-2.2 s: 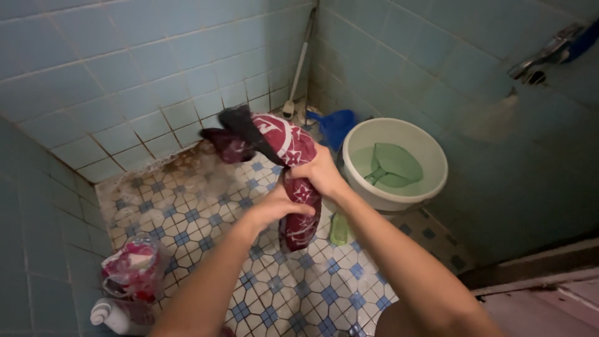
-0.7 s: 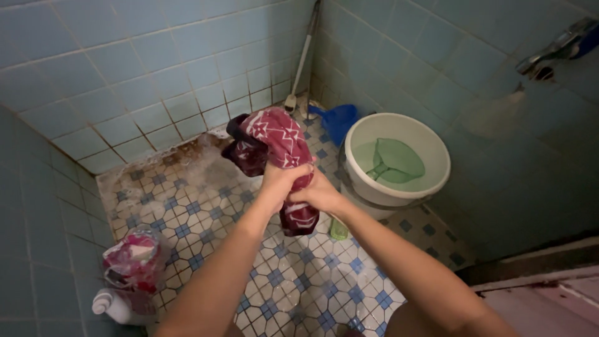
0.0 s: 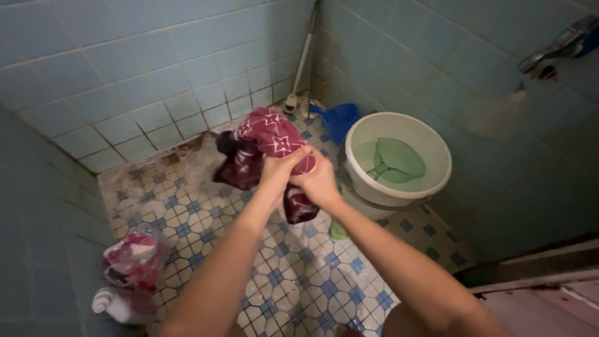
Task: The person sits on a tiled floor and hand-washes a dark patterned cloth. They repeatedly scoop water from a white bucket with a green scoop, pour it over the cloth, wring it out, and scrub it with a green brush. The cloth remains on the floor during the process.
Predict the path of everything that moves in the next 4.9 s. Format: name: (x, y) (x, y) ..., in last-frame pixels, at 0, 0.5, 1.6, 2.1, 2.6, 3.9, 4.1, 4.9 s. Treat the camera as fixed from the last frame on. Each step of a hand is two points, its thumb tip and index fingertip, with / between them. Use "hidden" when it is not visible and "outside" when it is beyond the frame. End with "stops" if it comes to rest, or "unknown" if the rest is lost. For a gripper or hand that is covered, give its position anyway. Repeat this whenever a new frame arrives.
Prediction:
maroon patterned cloth: (273, 145) (270, 155) (278, 148) (270, 165) (273, 155) (274, 169) (286, 183) (313, 196)
left hand: (304, 151)/(301, 146) (320, 201)/(317, 169) (316, 176)/(308, 171) (293, 153)/(302, 150) (303, 153)/(305, 151) (298, 155)/(299, 161) (304, 168)/(306, 180) (309, 160)/(314, 176)
right hand: (289, 175)/(297, 150) (287, 168)/(288, 136) (289, 157)/(300, 125) (284, 164)/(296, 137) (319, 147)/(324, 141) (309, 169)/(295, 183) (307, 189)/(292, 196) (338, 165)/(337, 172)

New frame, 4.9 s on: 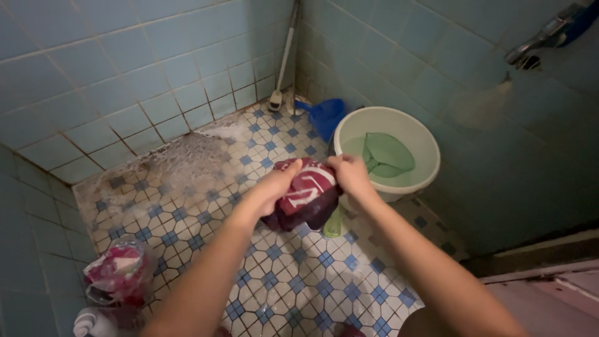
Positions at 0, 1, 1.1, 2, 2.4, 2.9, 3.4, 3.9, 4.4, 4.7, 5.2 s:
maroon patterned cloth: (304, 194) (285, 214) (284, 212) (285, 201) (285, 201) (285, 201) (285, 201) (285, 201) (285, 201) (285, 201) (274, 212)
translucent green water scoop: (387, 155) (387, 155) (387, 155) (392, 139) (388, 134) (375, 134) (376, 105) (335, 105) (309, 112) (267, 137) (236, 153)
left hand: (299, 158)/(305, 174) (275, 200)/(267, 188) (270, 200)/(267, 192) (295, 168)/(299, 167) (293, 170)/(296, 171) (297, 166)/(299, 169) (301, 151)/(306, 156) (290, 156)/(292, 158) (269, 132)/(280, 145) (269, 165)/(269, 164) (229, 183)/(216, 169)
right hand: (328, 160)/(328, 169) (310, 210)/(304, 203) (311, 208)/(313, 197) (374, 150)/(377, 161) (383, 165)/(386, 161) (382, 157)/(380, 168) (385, 156)/(387, 166) (353, 164)/(361, 173) (318, 168)/(324, 176) (281, 188)/(283, 195) (290, 208)/(275, 187)

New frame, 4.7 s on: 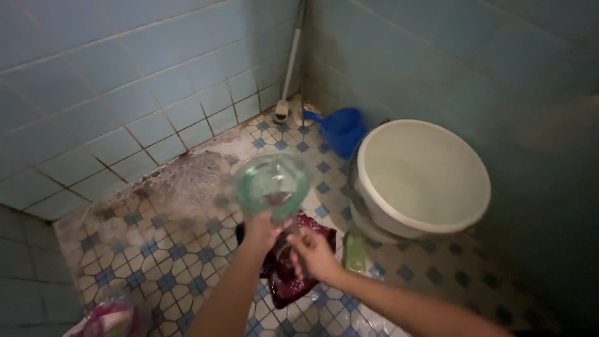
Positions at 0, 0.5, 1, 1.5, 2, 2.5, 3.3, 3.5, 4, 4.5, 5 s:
maroon patterned cloth: (285, 264) (281, 255) (278, 263) (277, 262) (270, 264) (288, 258) stops
translucent green water scoop: (272, 186) (238, 209) (238, 199) (244, 203) (242, 198) (251, 179) (408, 165) (401, 175) (407, 148) (331, 143) (294, 144)
left hand: (274, 203)/(274, 200) (228, 229)/(212, 211) (218, 223)/(201, 193) (223, 215)/(215, 183) (224, 215)/(227, 177) (245, 199)/(234, 188) (300, 200)/(304, 202) (289, 204)/(292, 204) (289, 206)/(292, 207) (305, 205)/(313, 211) (282, 207)/(292, 209)
right hand: (290, 237)/(293, 245) (300, 250)/(281, 224) (276, 217)/(280, 212) (283, 235)/(297, 221) (277, 253)/(282, 219) (265, 218)/(247, 228) (401, 192)/(402, 194) (400, 197)/(402, 205) (384, 177)/(389, 187) (306, 199)/(312, 200) (281, 199)/(292, 196)

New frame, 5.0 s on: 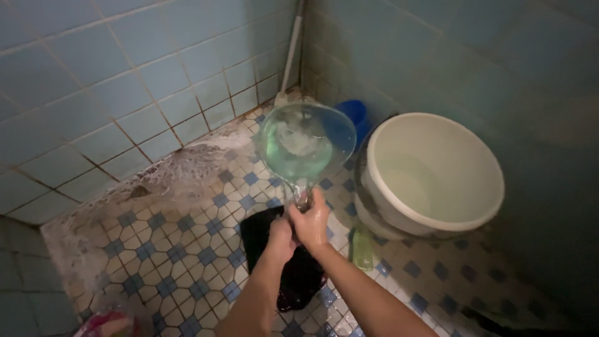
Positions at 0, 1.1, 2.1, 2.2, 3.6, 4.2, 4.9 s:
maroon patterned cloth: (292, 267) (287, 262) (302, 265) (306, 267) (318, 302) outside (322, 317)
translucent green water scoop: (306, 143) (304, 177) (314, 192) (321, 187) (497, 238) stops
left hand: (290, 209)/(301, 211) (287, 247)/(262, 229) (303, 228)/(300, 219) (305, 220)/(305, 211) (312, 231)/(287, 208) (321, 256)/(306, 236) (283, 229)/(287, 230)
right hand: (291, 202)/(302, 198) (296, 234)/(304, 236) (337, 246)/(345, 234) (341, 239)/(353, 235) (334, 214)/(318, 221) (335, 221)/(310, 231) (325, 212)/(318, 203)

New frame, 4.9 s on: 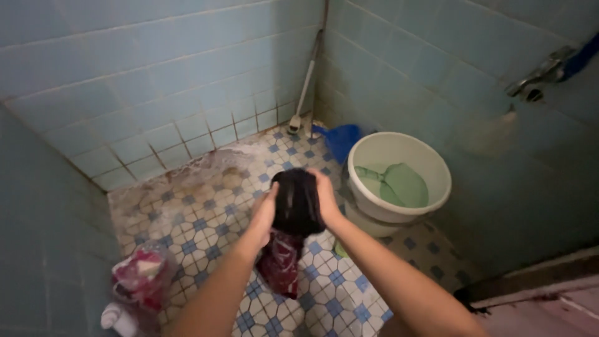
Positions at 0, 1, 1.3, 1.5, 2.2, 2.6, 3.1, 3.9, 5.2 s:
maroon patterned cloth: (291, 222) (281, 222) (286, 228) (294, 230) (309, 231) (304, 232) (294, 222) (298, 200) (281, 188)
left hand: (275, 183)/(279, 192) (279, 188)/(276, 181) (302, 200)/(295, 180) (321, 210)/(299, 180) (310, 180)/(309, 178) (309, 180)/(305, 183) (298, 169)/(295, 169) (317, 222)/(310, 193) (292, 187)/(296, 186)
right hand: (306, 178)/(302, 173) (314, 240)/(317, 234) (320, 167)/(316, 184) (307, 166)/(304, 184) (289, 173)/(298, 172) (292, 160)/(297, 170) (289, 220)/(283, 197) (297, 170)/(288, 174) (287, 233)/(285, 190)

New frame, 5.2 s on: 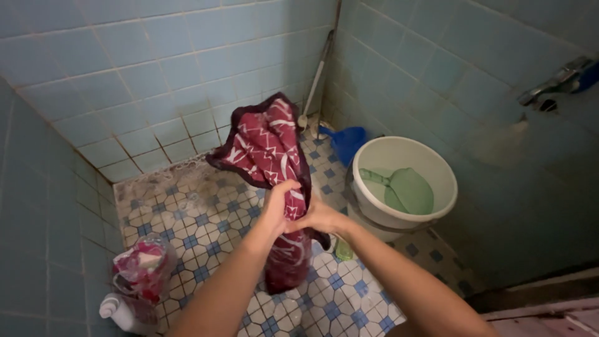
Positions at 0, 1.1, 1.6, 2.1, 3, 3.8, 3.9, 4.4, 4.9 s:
maroon patterned cloth: (285, 183) (291, 166) (299, 168) (289, 163) (288, 157) (295, 191) (296, 192) (297, 192) (292, 184)
left hand: (295, 183)/(299, 182) (319, 210)/(306, 172) (309, 190)/(300, 186) (313, 177)/(309, 171) (308, 165)/(304, 158) (304, 206)/(304, 189) (308, 204)/(304, 186) (305, 187)/(304, 181) (301, 166)/(307, 169)
right hand: (288, 228)/(288, 186) (291, 177)/(295, 156) (292, 171)/(300, 157) (302, 220)/(300, 174) (292, 194)/(294, 180) (284, 164)/(288, 162) (284, 163)/(290, 162) (303, 154)/(297, 152) (305, 164)/(305, 176)

